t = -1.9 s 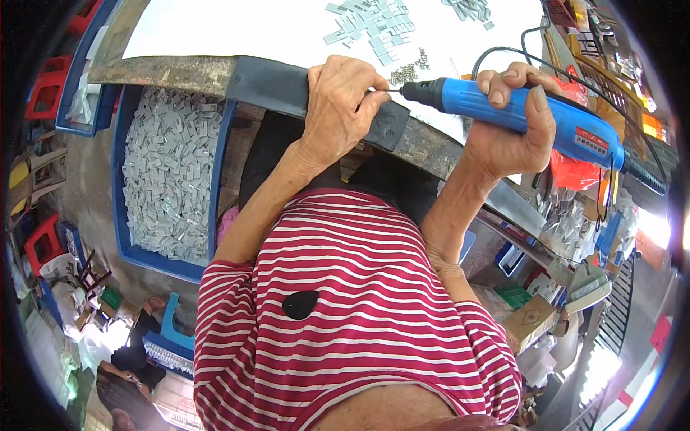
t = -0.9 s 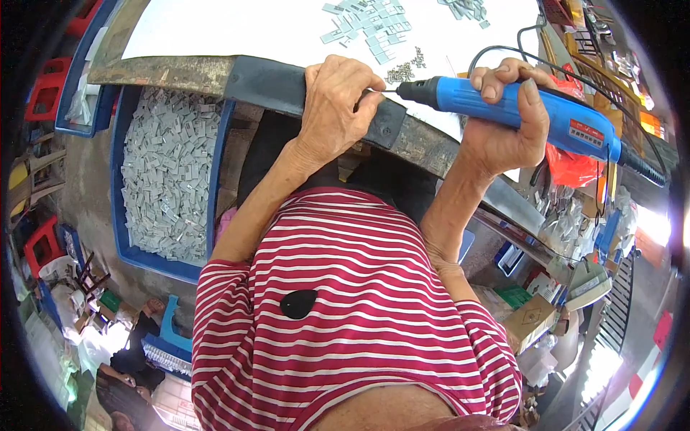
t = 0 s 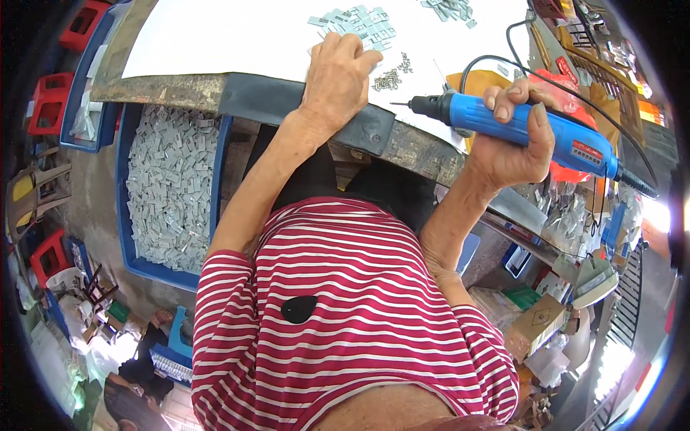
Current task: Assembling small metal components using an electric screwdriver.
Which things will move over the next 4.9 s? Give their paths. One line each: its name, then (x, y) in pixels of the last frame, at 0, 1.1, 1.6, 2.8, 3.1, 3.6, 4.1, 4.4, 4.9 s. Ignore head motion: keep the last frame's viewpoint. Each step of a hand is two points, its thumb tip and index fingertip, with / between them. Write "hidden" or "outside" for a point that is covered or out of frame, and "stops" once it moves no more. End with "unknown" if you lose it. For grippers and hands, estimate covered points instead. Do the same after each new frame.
blue electric screwdriver: (520, 124) (513, 119) (495, 59) (450, 15) (446, 13) (440, 9) (462, 45) (471, 63) (475, 79)
left hand: (369, 68)/(378, 58) (352, 80)/(353, 71) (351, 78)/(352, 72) (355, 81)/(355, 71) (355, 83)/(355, 70) (353, 83)/(352, 72) stops
right hand: (538, 117)/(544, 92) (523, 102)/(528, 81) (468, 32)/(464, 15) outside outside (375, 10)/(376, 4) (403, 35)/(409, 10) (410, 53)/(433, 27) (410, 69)/(441, 41)

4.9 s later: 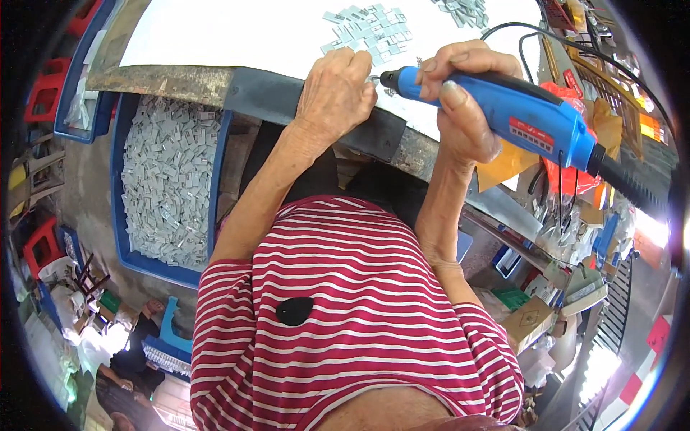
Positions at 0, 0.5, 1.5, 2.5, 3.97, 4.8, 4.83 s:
blue electric screwdriver: (501, 106) (513, 102) (525, 129) (521, 123) (524, 132) stops
small grey metal plate: (373, 81) (370, 75) (355, 50) (168, 142) hidden hidden hidden
left hand: (369, 84)/(361, 75) (374, 82)/(369, 70) (357, 60)/(356, 43) (164, 148)/(160, 135) (400, 107)/(405, 92) stops
right hand: (438, 86)/(472, 62) (444, 84)/(476, 56) (529, 119)/(543, 90) (506, 92)/(524, 80) (539, 117)/(547, 96) stops

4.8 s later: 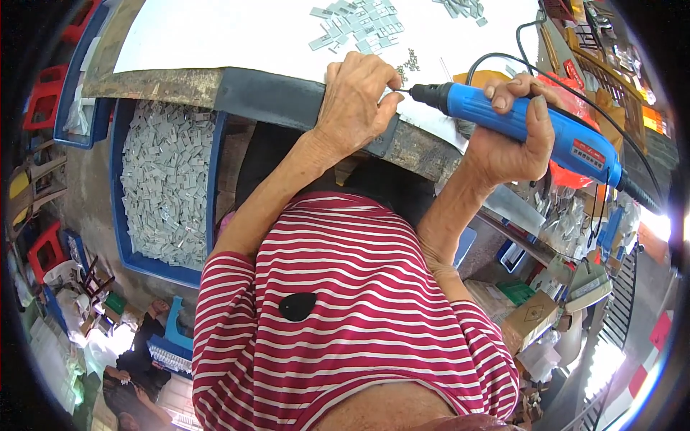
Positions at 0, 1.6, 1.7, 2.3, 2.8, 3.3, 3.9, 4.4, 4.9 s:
blue electric screwdriver: (521, 123) (518, 120) (518, 121) (526, 125) (529, 126) (527, 123) (524, 118) (510, 59) (473, 16)
left hand: (396, 100)/(394, 87) (392, 101)/(393, 90) (392, 102)/(393, 91) (373, 82)/(378, 72) (371, 58)/(378, 47) (364, 66)/(370, 56) (358, 71)/(359, 63) (359, 77)/(358, 69) (357, 74)/(359, 69)
right hand: (536, 106)/(546, 86) (526, 100)/(530, 79) (529, 101)/(533, 80) (540, 112)/(542, 90) (538, 105)/(543, 92) unknown

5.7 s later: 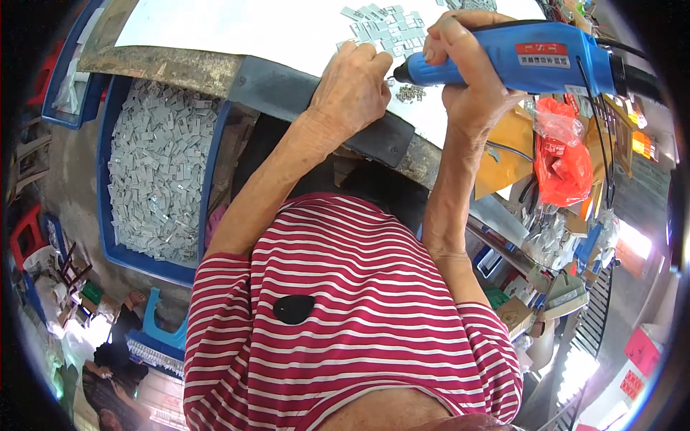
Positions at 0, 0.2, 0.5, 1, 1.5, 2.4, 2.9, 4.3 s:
blue electric screwdriver: (512, 58) (508, 57) (508, 55) (543, 111) (537, 154) (531, 142) (538, 153) (534, 149)
left hand: (378, 83)/(380, 71) (380, 83)/(381, 72) (379, 85)/(380, 75) (380, 83)/(379, 73) (380, 82)/(381, 69) (149, 135)/(144, 121) (402, 110)/(408, 95) (395, 109)/(398, 103)
right hand: (453, 30)/(449, 23) (444, 32)/(441, 29) (450, 40)/(449, 23) (523, 86)/(530, 50) (529, 126)/(541, 113) (525, 115)/(534, 102) (545, 139)/(556, 116) (539, 136)/(551, 112)

